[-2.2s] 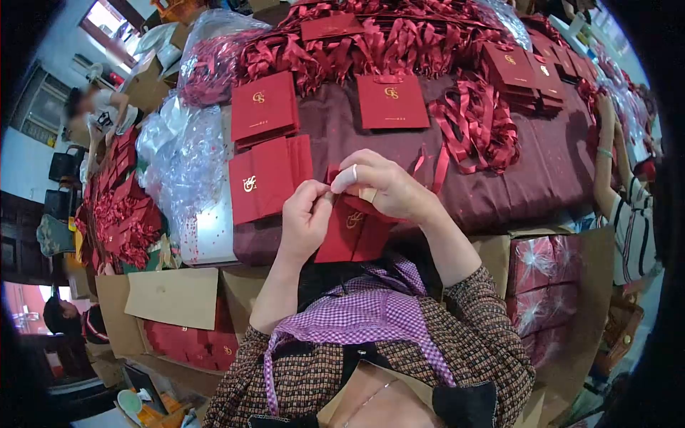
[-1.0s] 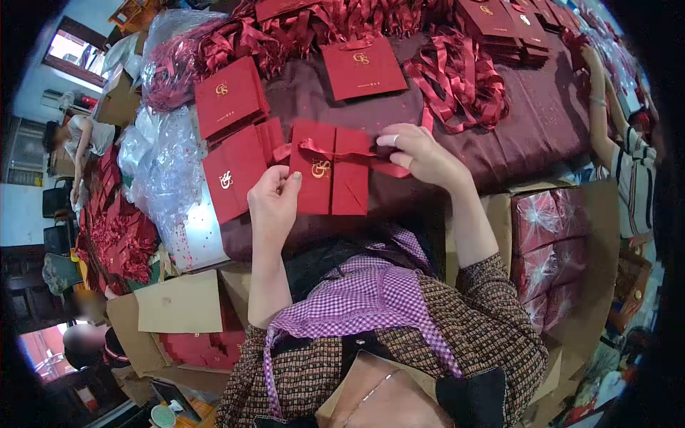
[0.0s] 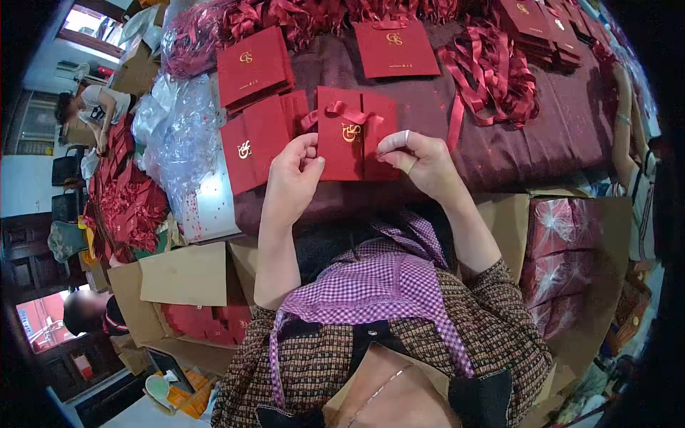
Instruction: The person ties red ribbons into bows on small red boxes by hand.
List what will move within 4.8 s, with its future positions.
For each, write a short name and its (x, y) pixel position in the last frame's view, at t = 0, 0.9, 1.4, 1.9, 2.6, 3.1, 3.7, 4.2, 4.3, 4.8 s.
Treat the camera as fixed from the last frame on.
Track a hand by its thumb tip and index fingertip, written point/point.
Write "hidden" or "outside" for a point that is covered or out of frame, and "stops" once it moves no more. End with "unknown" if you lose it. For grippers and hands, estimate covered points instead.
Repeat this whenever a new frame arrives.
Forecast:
red paper gift bag with gold logo: (355, 134) (362, 125) (360, 122) (357, 122) (356, 121) (355, 120) (347, 115) (354, 137) (353, 141) (379, 208)
red satin ribbon: (351, 113) (358, 111) (359, 111) (360, 110) (350, 105) (354, 105) (351, 105) (360, 122) (359, 127) (358, 130)
left hand: (322, 159)/(322, 139) (327, 158)/(324, 143) (329, 158)/(327, 143) (328, 158)/(326, 143) (323, 155)/(319, 141) (325, 158)/(326, 144) (329, 156)/(327, 140) (339, 173)/(341, 160) (340, 174)/(338, 166) (347, 203)/(353, 194)
right hand: (387, 157)/(385, 149) (348, 154)/(353, 148) (349, 158)/(350, 150) (347, 153)/(351, 147) (343, 153)/(352, 147) (348, 162)/(346, 149) (352, 149)/(354, 142) (354, 166)/(361, 163) (359, 166)/(362, 161) (356, 207)/(339, 169)

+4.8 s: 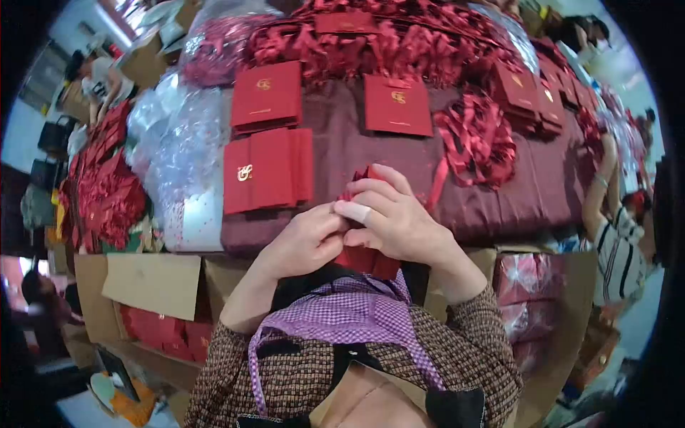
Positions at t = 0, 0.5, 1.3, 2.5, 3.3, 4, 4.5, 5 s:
red paper gift bag with gold logo: (369, 246) (371, 274) (356, 259) (331, 216) (342, 218) (345, 226) (359, 218) (360, 231)
red satin ribbon: (362, 177) (342, 223) (327, 208) (280, 176) (297, 177) (304, 189) (299, 194) (308, 195)
red satin ribbon: (437, 187) (437, 187) (437, 187) (435, 170) (415, 182) (424, 180) (439, 186) (450, 190)
left hand: (340, 239)/(347, 231) (319, 248)/(320, 245) (343, 226)/(354, 204) (298, 198)/(299, 180) (317, 202)/(318, 186) (328, 206)/(335, 187) (322, 206)/(327, 194) (328, 218)/(333, 212)
right hand: (350, 243)/(342, 208) (344, 261)/(360, 246) (360, 218)/(360, 214) (381, 185)/(385, 179) (337, 197)/(343, 191) (341, 208)/(344, 201) (350, 208)/(357, 202) (360, 218)/(355, 192)

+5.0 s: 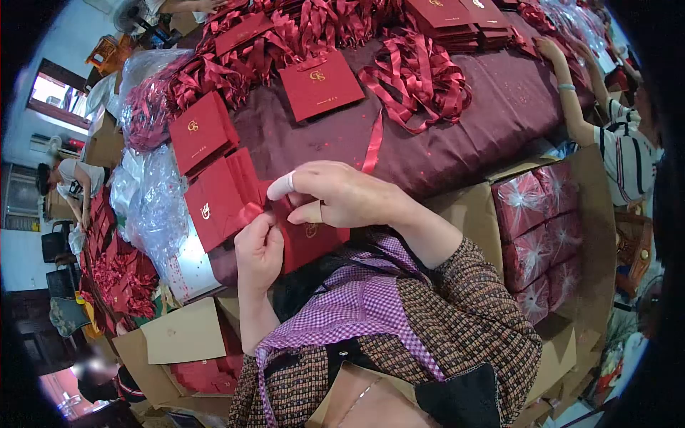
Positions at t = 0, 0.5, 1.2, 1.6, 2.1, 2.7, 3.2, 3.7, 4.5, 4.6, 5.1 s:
red paper gift bag with gold logo: (306, 227) (310, 237) (308, 230) (313, 214) (313, 198) (304, 184) (307, 176) (307, 174) (301, 181) (300, 182) (334, 246)
red satin ribbon: (248, 213) (254, 204) (265, 236) (262, 188) (262, 177) (253, 170) (260, 169) (262, 168) (257, 183) (257, 181) (289, 199)
red satin ribbon: (372, 150) (370, 150) (253, 202) (286, 179) (326, 169) (320, 160) (299, 159) (297, 164) (290, 162) (291, 165) (327, 236)
left hand: (276, 225)/(278, 218) (275, 219)/(277, 212) (204, 207)/(203, 200) (279, 222)/(272, 220) (274, 205)/(270, 205) (267, 199)/(267, 198) (280, 210)/(276, 194) (281, 210)/(277, 196) (285, 217)/(288, 205) (282, 217)/(284, 207) (296, 243)/(301, 240)
right hand: (296, 216)/(280, 194) (296, 212)/(287, 205) (309, 184)/(298, 187) (290, 171)/(281, 158) (369, 170)/(370, 160) (364, 191)/(351, 179) (306, 207)/(309, 197) (297, 203)/(301, 198) (301, 211)/(306, 201) (303, 212)/(304, 204) (314, 228)/(303, 215)

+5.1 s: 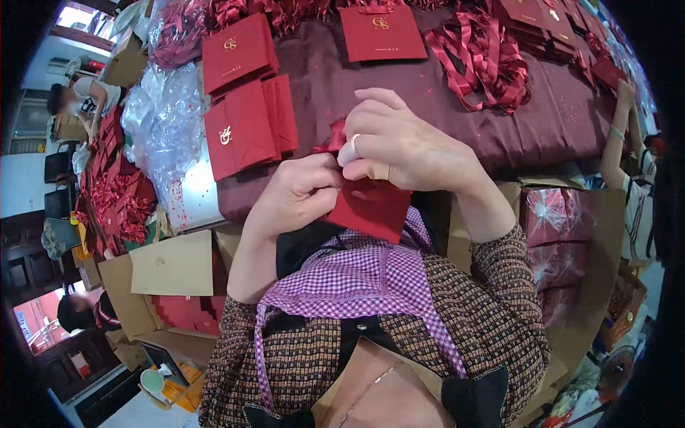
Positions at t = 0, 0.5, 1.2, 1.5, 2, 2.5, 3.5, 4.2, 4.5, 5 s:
red paper gift bag with gold logo: (370, 201) (370, 221) (375, 185) (337, 160) (370, 13) (374, 29) stops
red paper gift bag with gold logo: (238, 129) (238, 129) (238, 129) (238, 129) (238, 129) (238, 129) (241, 129) (278, 135) (299, 140) (311, 157)
red satin ribbon: (334, 137) (328, 133) (320, 129) hidden hidden hidden hidden hidden hidden hidden
red satin ribbon: (366, 188) (370, 218) (354, 135) (325, 119) outside (369, 5) stops
red satin ribbon: hidden hidden hidden hidden hidden hidden (364, 135) (405, 98) (391, 97) (388, 99)
left hand: (329, 189)/(335, 186) (330, 202)/(339, 203) (321, 162)/(334, 145) (281, 133)/(296, 120) (248, 144)/(260, 132) (215, 159)/(222, 147) (219, 131)/(218, 138) (251, 133)/(238, 133) (268, 135)/(258, 131) (280, 140)/(274, 132)
right hand: (357, 176)/(349, 159) (362, 215)/(371, 200) (363, 144)/(364, 129) (379, 220)/(339, 164) (381, 36)/(372, 14) (426, 37)/(438, 24) (395, 138)/(376, 118) (345, 108)/(346, 102) (323, 122)/(319, 110) (303, 132)/(306, 125)

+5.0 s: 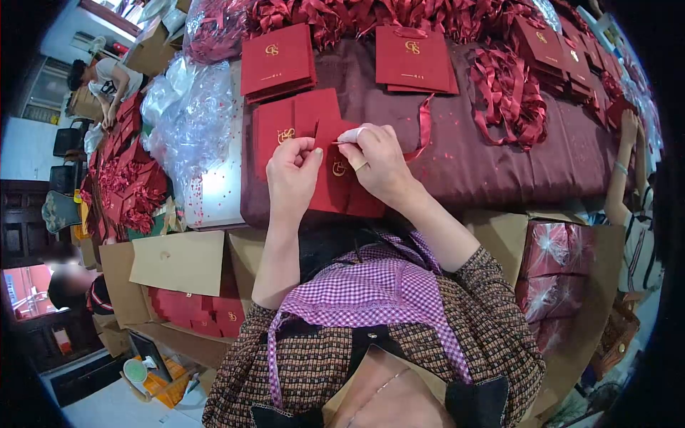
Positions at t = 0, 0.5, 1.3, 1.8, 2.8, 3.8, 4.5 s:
red paper gift bag with gold logo: (347, 173) (348, 176) (348, 183) (353, 187) (363, 203) (370, 180) (362, 146)
red satin ribbon: (425, 128) (424, 130) (424, 131) (424, 141) (433, 126) (376, 144) (377, 130)
left hand: (316, 153)/(311, 144) (319, 154)/(314, 143) (321, 157)/(319, 144) (328, 162)/(329, 147) (334, 161)/(334, 166) (328, 179)/(322, 176) (325, 145)/(325, 144)
right hand: (343, 149)/(346, 143) (344, 147)/(346, 143) (343, 156)/(347, 152) (348, 156)/(353, 153) (372, 162)/(367, 159) (428, 138)/(417, 123) (427, 184)/(416, 169)

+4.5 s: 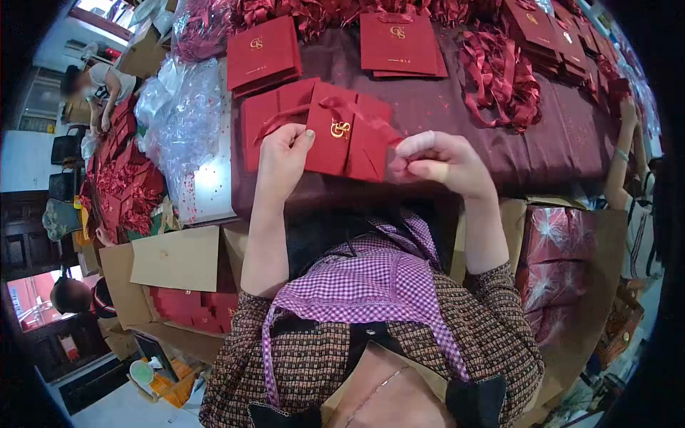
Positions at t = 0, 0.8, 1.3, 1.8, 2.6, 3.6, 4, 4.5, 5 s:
red paper gift bag with gold logo: (348, 133) (350, 129) (359, 126) (361, 123) (363, 121) (372, 125) (380, 159) (371, 222) (358, 214)
red satin ribbon: (359, 114) (355, 99) (347, 99) (348, 97) (343, 98) (346, 105) (335, 120) (344, 180) (336, 165)
left hand: (310, 134)/(310, 133) (312, 147)/(313, 129) (321, 146)/(320, 131) (326, 148)/(324, 132) (334, 149)/(335, 136) (341, 157)/(347, 141) (347, 167)/(347, 161) (308, 151)/(314, 156) (315, 131)/(342, 131)
right hand: (414, 167)/(401, 152) (378, 152)/(380, 143) (351, 154)/(356, 146) (348, 146)/(352, 141) (353, 149)/(356, 146) (362, 152)/(370, 148) (382, 157)/(365, 126) (387, 216)/(391, 200) (378, 204)/(376, 191)

